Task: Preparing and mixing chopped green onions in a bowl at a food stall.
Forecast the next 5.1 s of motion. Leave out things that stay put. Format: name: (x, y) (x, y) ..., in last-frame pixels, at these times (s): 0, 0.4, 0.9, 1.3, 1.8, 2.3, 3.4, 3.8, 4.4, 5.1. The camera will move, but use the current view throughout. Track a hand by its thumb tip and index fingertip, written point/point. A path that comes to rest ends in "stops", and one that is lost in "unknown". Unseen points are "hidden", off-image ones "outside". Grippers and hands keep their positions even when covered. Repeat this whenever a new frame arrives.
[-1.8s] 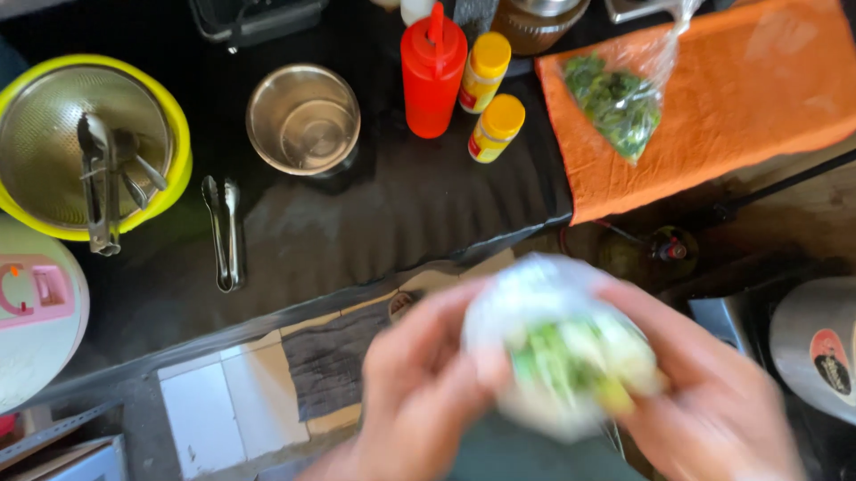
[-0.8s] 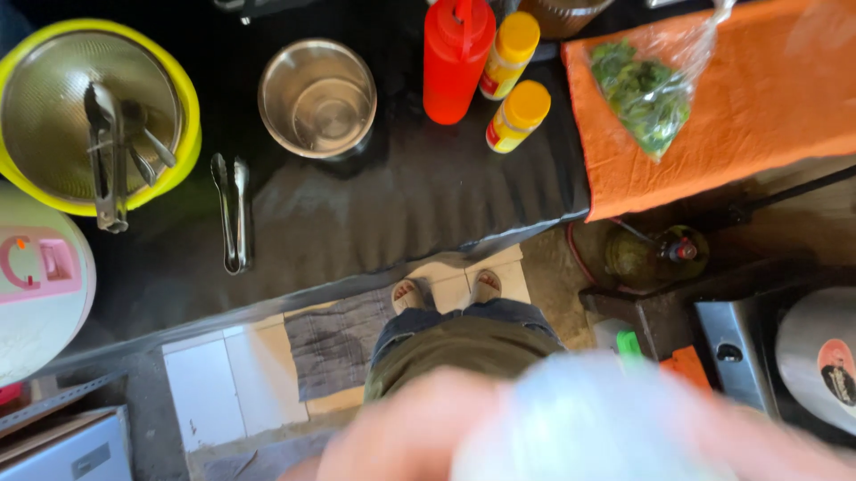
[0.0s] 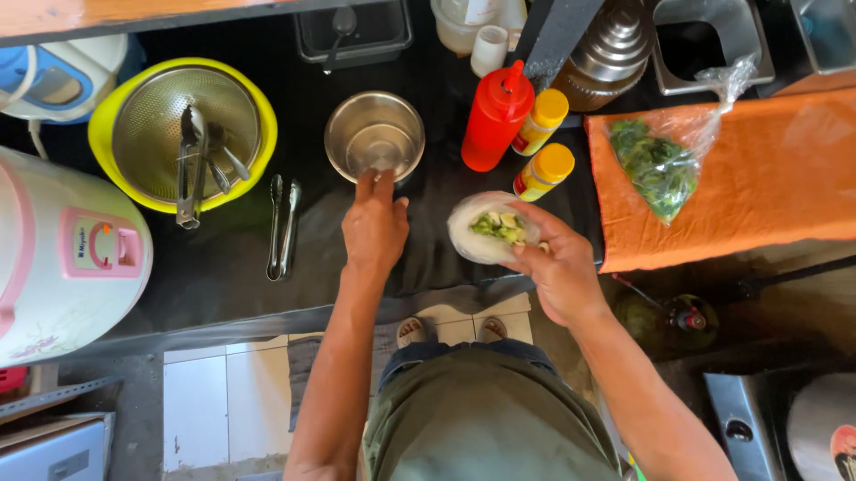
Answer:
small stainless steel bowl: (374, 139) (432, 193) (424, 222) (424, 222) (424, 222) (424, 222) (424, 222) (424, 222) (424, 222) (405, 199)
small translucent plastic bag for chopped green onions: (492, 228) (516, 237) (581, 273) (568, 233) (538, 181) stops
white paper tissue: hidden hidden hidden hidden hidden hidden (424, 182) (416, 187) (412, 182) (438, 214)
left hand: (401, 197)/(384, 163) (432, 253)/(437, 232) (395, 237)/(375, 231) (446, 295)/(424, 276) (376, 205)/(358, 191) outside (432, 242)/(434, 230) (427, 228)/(427, 220) (434, 224)/(435, 209) (429, 254)/(425, 192)
right hand: (514, 248)/(510, 206) (542, 260)/(541, 217) (620, 295)/(623, 252) (592, 238)/(588, 205) (621, 237)/(632, 201) (689, 248)/(677, 248) (455, 198)/(458, 205) (666, 156)/(625, 171) (596, 183)/(572, 193) (463, 187)/(469, 150)

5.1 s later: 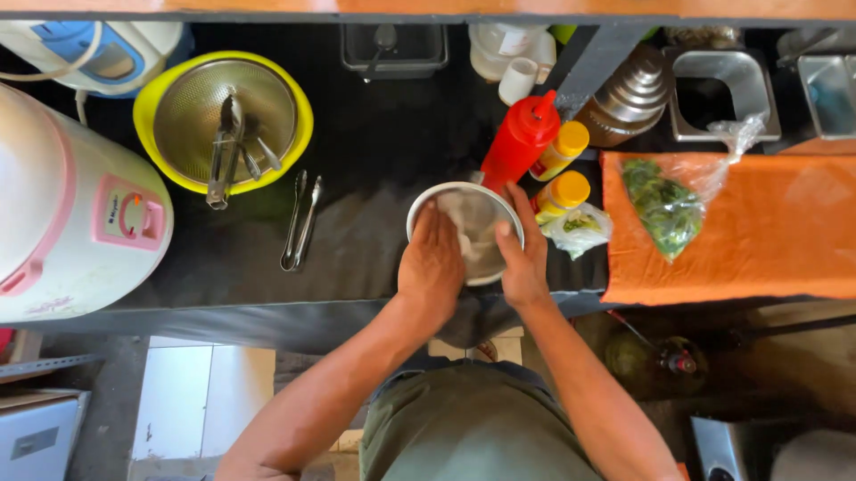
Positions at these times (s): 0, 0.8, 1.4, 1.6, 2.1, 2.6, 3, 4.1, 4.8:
small stainless steel bowl: (467, 232) (474, 230) (452, 228) (463, 234) (468, 213) (470, 218) (468, 221) (462, 215) (470, 224)
white paper tissue: (467, 242) (486, 231) (474, 238) (471, 240) (481, 238) (491, 235) (489, 234) hidden (477, 235)
left hand: (451, 279)/(459, 220) (501, 313)/(492, 246) (503, 285)/(495, 239) (472, 267)/(473, 241) (478, 263)/(481, 245) (487, 264)/(495, 248) (486, 263)/(493, 244) (477, 259)/(477, 248) (472, 242)/(467, 227)
right hand: (503, 223)/(507, 188) (519, 228)/(523, 188) (488, 230)/(508, 185) (494, 224)/(512, 178) (495, 239)/(520, 182) (499, 225)/(525, 182) (502, 229)/(523, 185) (491, 235)/(510, 188) (530, 213)/(501, 203)

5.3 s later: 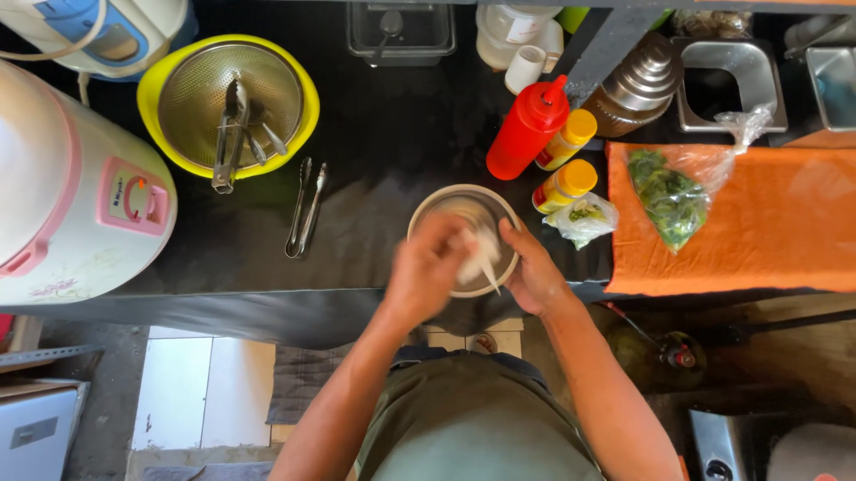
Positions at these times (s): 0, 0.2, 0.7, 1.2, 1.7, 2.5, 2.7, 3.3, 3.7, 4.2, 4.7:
small stainless steel bowl: (465, 239) (469, 238) (468, 250) (467, 252) (475, 215) (466, 227) stops
small translucent plastic bag for chopped green onions: (583, 219) (583, 219) (583, 219) (583, 219) (583, 219) (583, 219) (589, 236) (598, 276) (481, 259) (456, 234) (467, 239)
white paper tissue: (479, 253) (470, 217) (475, 240) (498, 276) (424, 240) (394, 256) (374, 200) stops
left hand: (484, 258)/(485, 251) (458, 229)/(466, 214) (459, 257)/(457, 255) (500, 256)/(501, 254) (406, 236)/(409, 222) (384, 260)/(385, 256) (373, 245)/(365, 217) (506, 304)/(524, 301) (416, 240)/(448, 218) (428, 250)/(428, 192) (448, 220)/(455, 217)
right hand: (506, 221)/(486, 214) (512, 219)/(486, 216) (506, 221)/(491, 208) (513, 223)/(488, 224) (517, 203)/(501, 223) (575, 283)/(572, 273) (623, 220)/(619, 215) (614, 296)/(612, 257) (528, 269)/(515, 236) (533, 248)/(526, 233) (479, 264)/(484, 264)

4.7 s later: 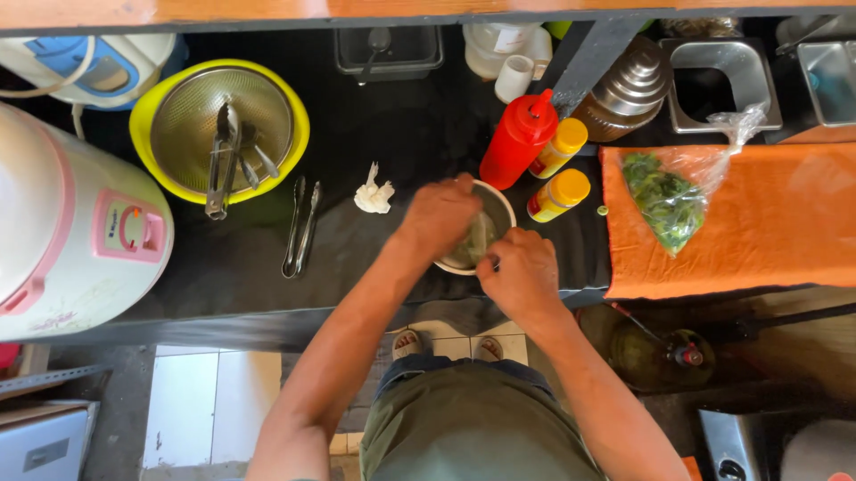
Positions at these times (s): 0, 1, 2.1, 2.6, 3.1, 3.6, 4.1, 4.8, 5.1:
small stainless steel bowl: (473, 226) (473, 226) (473, 226) (464, 213) (477, 249) (442, 236) stops
small translucent plastic bag for chopped green onions: (473, 237) (462, 240) (379, 188) (379, 188) (379, 188) (379, 188) (374, 179) (439, 207) (443, 223)
green onion slice: (602, 210) (602, 210) hidden hidden (592, 307) hidden hidden hidden hidden
left hand: (455, 218)/(462, 215) (442, 223)/(440, 216) (330, 209)/(318, 203) (448, 245)/(432, 218) (446, 275)/(447, 244) (364, 240)/(333, 212) (346, 212)/(334, 196) (397, 207)/(396, 196) (426, 199)/(423, 191)
right hand: (486, 261)/(491, 261) (499, 244)/(506, 218) (599, 209)/(597, 203) (612, 214)/(618, 201) (608, 307)/(600, 297) (504, 309)/(508, 303) (385, 187)/(392, 189) (479, 193)/(456, 181) (491, 197)/(466, 209)

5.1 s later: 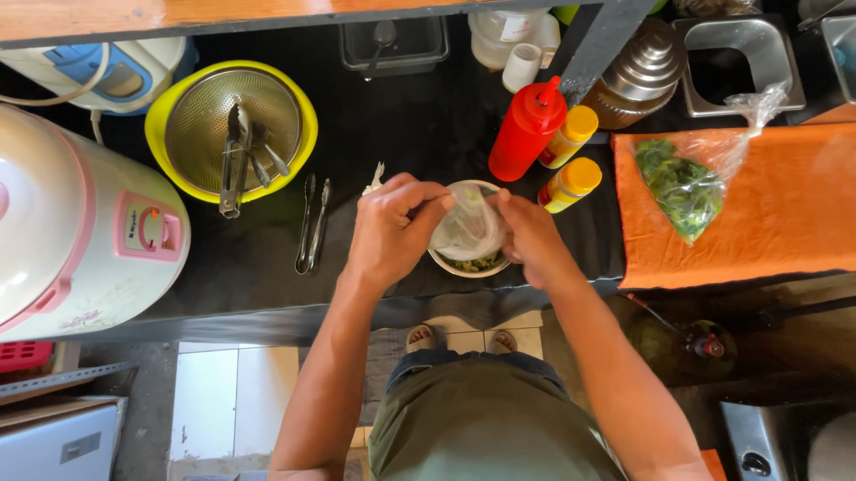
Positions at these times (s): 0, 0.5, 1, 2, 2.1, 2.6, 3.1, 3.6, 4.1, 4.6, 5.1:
small stainless steel bowl: (472, 231) (472, 231) (472, 231) (472, 231) (472, 231) (472, 231) (460, 237) (451, 266) (461, 263) (683, 289) outside
small translucent plastic bag for chopped green onions: (467, 223) (473, 222) (466, 220) (460, 222) (468, 230) (336, 198) (511, 292) stops
left hand: (447, 200)/(443, 192) (457, 208)/(455, 205) (456, 211)/(455, 204) (451, 209)/(456, 202) (448, 210)/(453, 205) (302, 198)/(301, 188) (362, 255)/(342, 243) (429, 292)/(426, 268) (453, 290)/(431, 245) (529, 313)/(524, 232) (660, 344)/(644, 221)
right hand: (510, 195)/(486, 208) (484, 208)/(483, 197) (483, 204)/(484, 200) (504, 173)/(519, 142) (509, 183)/(518, 160) (531, 262)/(526, 257) (502, 245)/(501, 265) (533, 220)/(530, 242) (514, 259)/(501, 229) (672, 319)/(663, 243) (769, 362)/(776, 318)

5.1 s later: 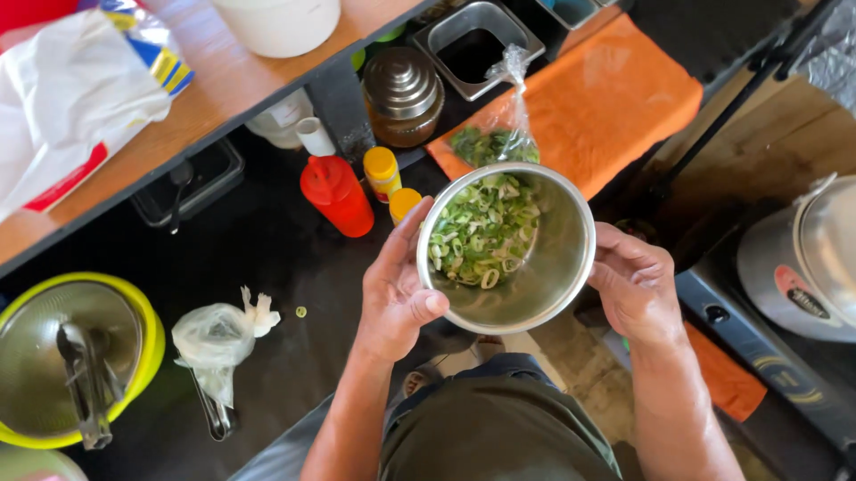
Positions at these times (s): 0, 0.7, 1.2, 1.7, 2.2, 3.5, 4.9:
small stainless steel bowl: (506, 247) (504, 246) (449, 257) (443, 262) (447, 254) (457, 249) (502, 266)
pinch of chopped green onion: hidden hidden hidden (513, 207) hidden (618, 231) (628, 259)
left hand: (441, 302)/(428, 201) (451, 315)/(391, 211) (444, 304)/(389, 225) (424, 300)/(396, 229) (435, 292)/(402, 226) (431, 294)/(395, 222) (453, 311)/(403, 224)
right hand: (588, 268)/(580, 230) (582, 267)/(585, 251) (474, 236)/(459, 210) (522, 194)/(508, 187) (445, 244)/(446, 247) (641, 226)/(643, 239) (653, 256)/(646, 260)

